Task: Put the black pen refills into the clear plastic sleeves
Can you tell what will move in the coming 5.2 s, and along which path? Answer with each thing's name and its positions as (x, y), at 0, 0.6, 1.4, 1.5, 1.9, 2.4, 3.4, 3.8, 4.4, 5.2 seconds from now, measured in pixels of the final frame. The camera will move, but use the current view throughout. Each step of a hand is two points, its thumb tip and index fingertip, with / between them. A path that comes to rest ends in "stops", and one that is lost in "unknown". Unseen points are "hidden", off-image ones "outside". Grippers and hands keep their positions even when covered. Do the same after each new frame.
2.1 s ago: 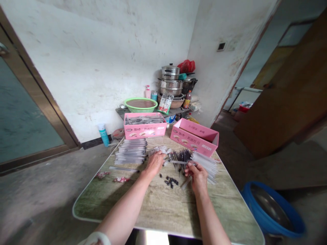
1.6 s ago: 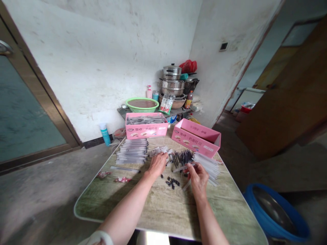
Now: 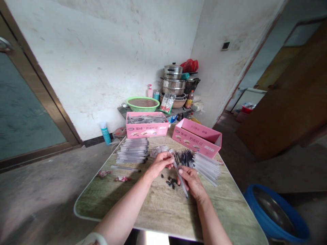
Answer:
clear plastic pen sleeve: (180, 179) (179, 172) (143, 145) (124, 143) (116, 142) (120, 141) hidden hidden hidden hidden
clear plastic pen sleeve: (190, 185) (190, 185) (190, 185) (190, 185) (190, 185) (190, 185) (195, 182) (188, 174) (189, 173) (191, 172)
left hand: (176, 160)/(174, 160) (176, 161)/(174, 160) (150, 143)/(149, 141) (135, 141)/(134, 139) (122, 146)/(122, 145) (126, 145)/(126, 140) (166, 159)/(170, 159) (169, 165)/(171, 164) (167, 161)/(170, 161) (176, 168)/(181, 169)
right hand: (179, 170)/(175, 172) (179, 169)/(179, 176) (189, 163)/(187, 163) (189, 164)/(187, 165) (194, 163)/(192, 167) (204, 166)/(201, 168) (198, 170)/(198, 166) (193, 165)/(195, 160) stops

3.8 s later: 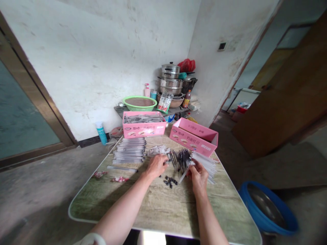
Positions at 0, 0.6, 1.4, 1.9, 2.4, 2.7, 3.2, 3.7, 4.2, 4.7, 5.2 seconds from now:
clear plastic pen sleeve: (185, 173) (186, 172) (187, 170) (187, 170) (203, 166) (206, 167) (198, 165) (189, 164) (199, 163) (190, 164) (186, 165)
black pen refill: hidden hidden hidden hidden (172, 163) (171, 164) (173, 163) (174, 164) (173, 174) (176, 163) (174, 164)
left hand: (166, 164)/(169, 163) (164, 161)/(167, 160) (174, 167)/(178, 168) (172, 165)/(175, 166) (169, 165)/(172, 164) (169, 166)/(172, 166) (173, 166)/(174, 165) (174, 168)/(174, 166) (172, 177)/(172, 177) (174, 164)/(174, 163) (175, 165)/(174, 164)
right hand: (191, 164)/(192, 159) (191, 164)/(193, 159) (192, 164)/(194, 159) (191, 164)/(193, 159) (208, 166)/(211, 166) (210, 167)/(215, 168) (202, 164)/(204, 163) (193, 164)/(193, 165) (199, 164)/(199, 165) (193, 164)/(193, 164) (191, 163)/(190, 164)

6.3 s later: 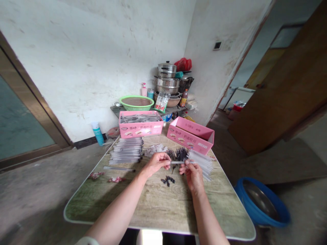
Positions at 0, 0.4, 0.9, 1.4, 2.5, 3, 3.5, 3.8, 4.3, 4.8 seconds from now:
left hand: (172, 162)/(170, 162) (171, 160)/(168, 165) (172, 161)/(169, 166) (172, 163)/(169, 164) (172, 160)/(169, 166) (173, 163)/(169, 167) (173, 163)/(170, 164) (157, 150)/(158, 149) (161, 160)/(165, 159) (166, 156)/(168, 154)
right hand: (186, 161)/(186, 161) (186, 161)/(186, 162) (186, 161)/(186, 162) (186, 161)/(186, 162) (186, 161)/(186, 163) (186, 161)/(186, 163) (185, 161)/(184, 165) (188, 160)/(187, 163) (185, 160)/(180, 159) (176, 165)/(174, 163)

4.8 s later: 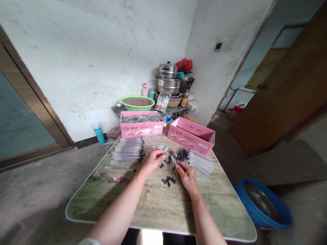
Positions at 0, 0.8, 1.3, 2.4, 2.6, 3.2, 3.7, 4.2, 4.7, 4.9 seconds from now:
clear plastic pen sleeve: (176, 164) (173, 164) (173, 164) (112, 144) (112, 143) hidden hidden hidden hidden hidden
left hand: (167, 157)/(169, 154) (169, 156)/(170, 156) (170, 157)/(171, 159) (118, 145)/(118, 143) (116, 146)/(117, 143) (154, 150)/(157, 148) (150, 148)/(153, 147) (162, 160)/(165, 159) (171, 165)/(170, 163) (171, 164)/(170, 163)
right hand: (177, 166)/(174, 164) (174, 168)/(171, 160) (174, 168)/(170, 162) (190, 162)/(190, 159) (192, 163)/(192, 162) (198, 170)/(199, 169) (196, 170)/(197, 172) (194, 166)/(195, 168) (187, 161)/(186, 166) (186, 161)/(185, 165)

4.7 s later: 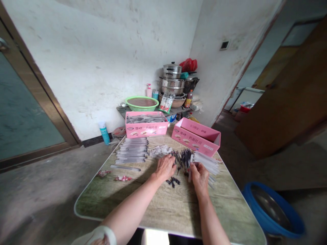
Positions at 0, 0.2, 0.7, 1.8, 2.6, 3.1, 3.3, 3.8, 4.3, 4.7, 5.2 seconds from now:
clear plastic pen sleeve: (191, 169) (189, 167) (188, 166) (203, 165) (196, 164) (194, 161) (197, 161) (199, 164) (196, 163) (190, 163) (189, 163)
left hand: (175, 166)/(174, 164) (175, 165)/(174, 163) (172, 161)/(171, 162) (174, 166)/(174, 169) (167, 156)/(171, 153) (167, 159)/(169, 160) (169, 163)/(170, 164) (170, 164)/(171, 165) (176, 159)/(177, 156) (179, 161)/(177, 161) (179, 161)/(177, 162)
right hand: (192, 162)/(191, 167) (191, 162)/(190, 166) (190, 163)/(190, 161) (206, 164)/(210, 168) (198, 164)/(200, 165) (204, 165)/(207, 166) (203, 165)/(206, 166) (202, 165)/(205, 165) (198, 164)/(200, 164) (194, 164)/(195, 163) (193, 164)/(194, 163)

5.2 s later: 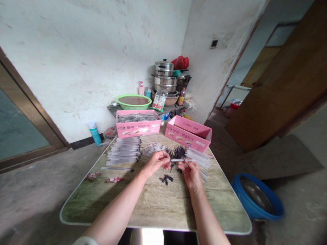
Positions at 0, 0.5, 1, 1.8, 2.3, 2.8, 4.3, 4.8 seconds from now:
left hand: (171, 159)/(169, 160) (171, 159)/(169, 160) (171, 159)/(169, 160) (170, 158)/(167, 162) (172, 161)/(168, 160) (171, 158)/(167, 163) (172, 162)/(169, 164) (165, 157)/(164, 156)

